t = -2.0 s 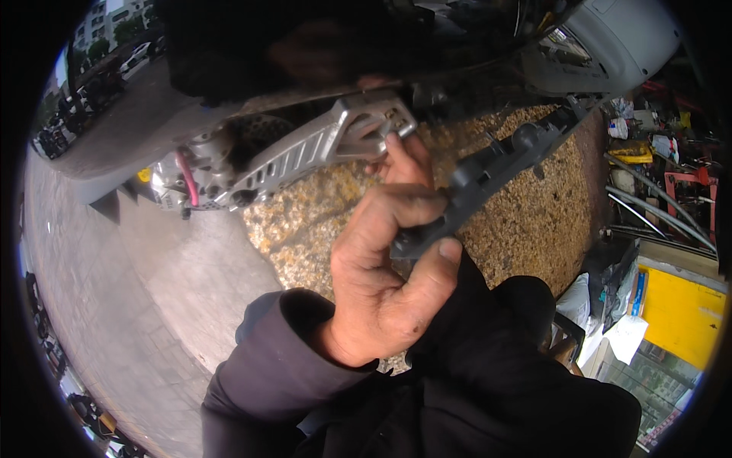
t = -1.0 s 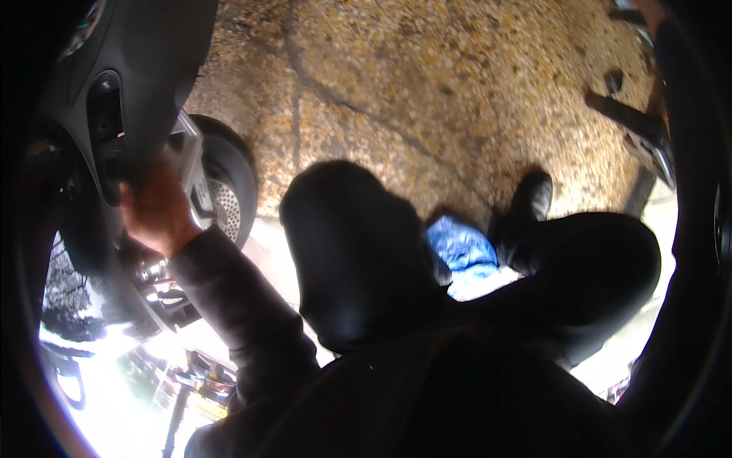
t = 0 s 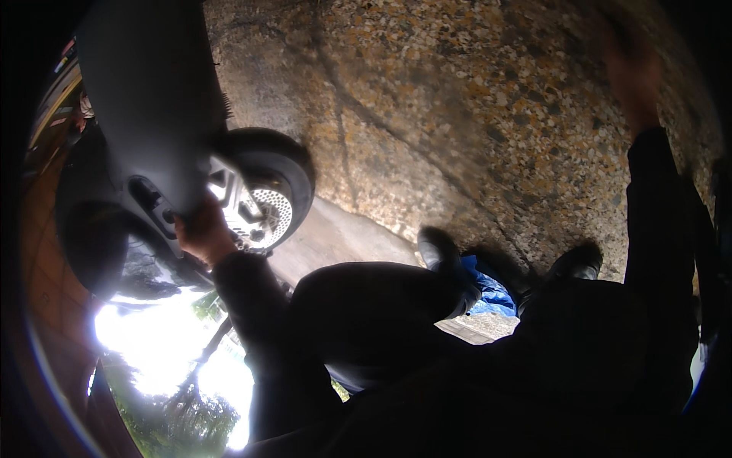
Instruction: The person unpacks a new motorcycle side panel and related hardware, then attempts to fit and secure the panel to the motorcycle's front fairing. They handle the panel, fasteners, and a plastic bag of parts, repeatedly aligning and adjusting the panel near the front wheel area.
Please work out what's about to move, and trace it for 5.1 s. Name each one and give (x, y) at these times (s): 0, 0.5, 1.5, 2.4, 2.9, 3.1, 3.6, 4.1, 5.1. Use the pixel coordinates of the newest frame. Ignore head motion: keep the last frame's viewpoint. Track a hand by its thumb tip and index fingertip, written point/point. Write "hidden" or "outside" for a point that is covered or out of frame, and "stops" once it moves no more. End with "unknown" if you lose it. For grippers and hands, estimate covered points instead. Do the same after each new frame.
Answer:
dark gray plastic side panel: (151, 86) (148, 102) (146, 123) (112, 270) (123, 283) (121, 266) (119, 248) (118, 245) (121, 241)
left hand: (174, 219)/(175, 191) (170, 232)/(170, 208) (156, 269)/(148, 243) (229, 340)/(194, 312) (226, 357)/(184, 328) (224, 348)/(190, 328) (218, 360)/(204, 327) (232, 340)/(188, 316) (234, 323)/(182, 304)
right hand: (605, 24)/(610, 30) (603, 29)/(611, 6) (601, 29)/(603, 14) (315, 107)/(313, 84) (222, 50)/(226, 45) (229, 37)/(233, 31) (227, 36)/(230, 38) (216, 41)/(222, 46) (215, 48)/(217, 49)

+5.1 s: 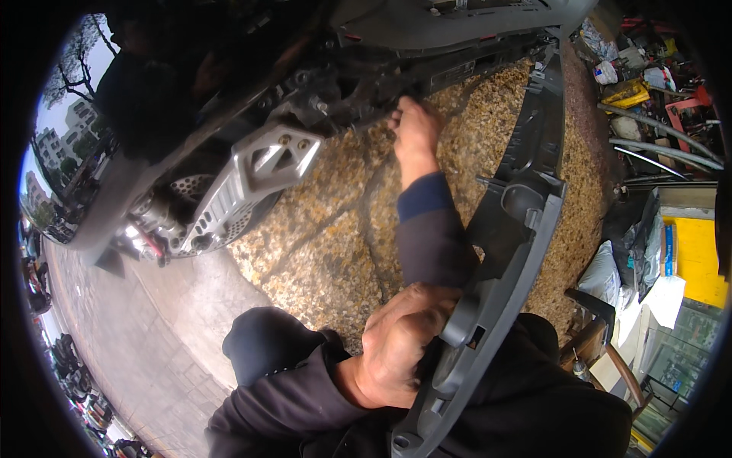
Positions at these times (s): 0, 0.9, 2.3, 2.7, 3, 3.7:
dark gray plastic side panel: (522, 215) (523, 219) (503, 211) (492, 210) (489, 206) (459, 224)
left hand: (457, 339)/(451, 304) (461, 334)/(447, 316) (447, 313)/(430, 308) (443, 310)/(421, 309) (442, 312)/(420, 302) (437, 324)/(415, 284)

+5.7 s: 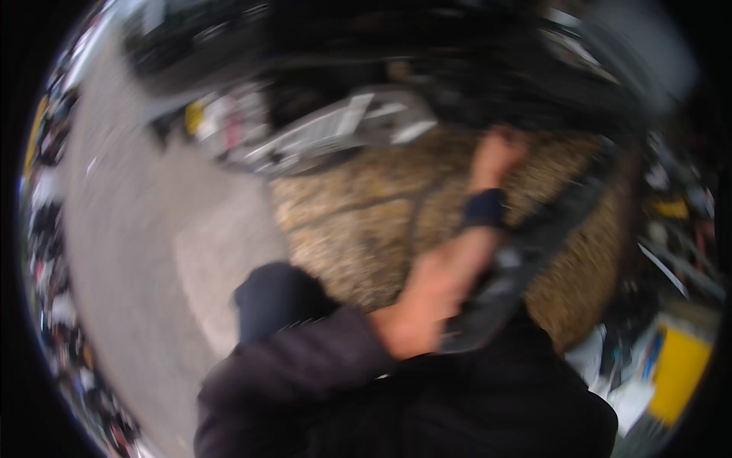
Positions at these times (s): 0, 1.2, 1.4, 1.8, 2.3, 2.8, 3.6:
dark gray plastic side panel: (547, 235) (588, 235) (587, 236) (585, 227) (585, 231) (586, 232) (576, 231)
left hand: (500, 300)/(503, 250) (518, 296)/(527, 266) (518, 295)/(528, 265) (516, 293)/(523, 263) (517, 290)/(523, 268) (520, 285)/(526, 269) (510, 291)/(519, 263)
right hand: (505, 129)/(505, 129) (517, 124)/(516, 124) (515, 126)/(516, 126) (519, 128)/(523, 125) (519, 124)/(521, 124) (515, 125)/(516, 125) (516, 124)/(516, 128)

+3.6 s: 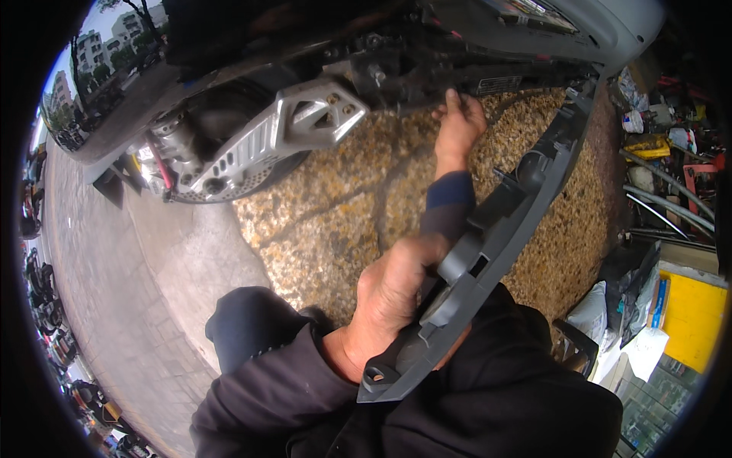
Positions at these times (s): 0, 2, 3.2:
dark gray plastic side panel: (520, 206) (480, 134) (401, 79)
left hand: (450, 288)/(447, 260) (383, 222)/(371, 189) (287, 132)/(297, 129)
right hand: (451, 92)/(451, 96) (431, 97)/(428, 103) (460, 180)/(463, 184)

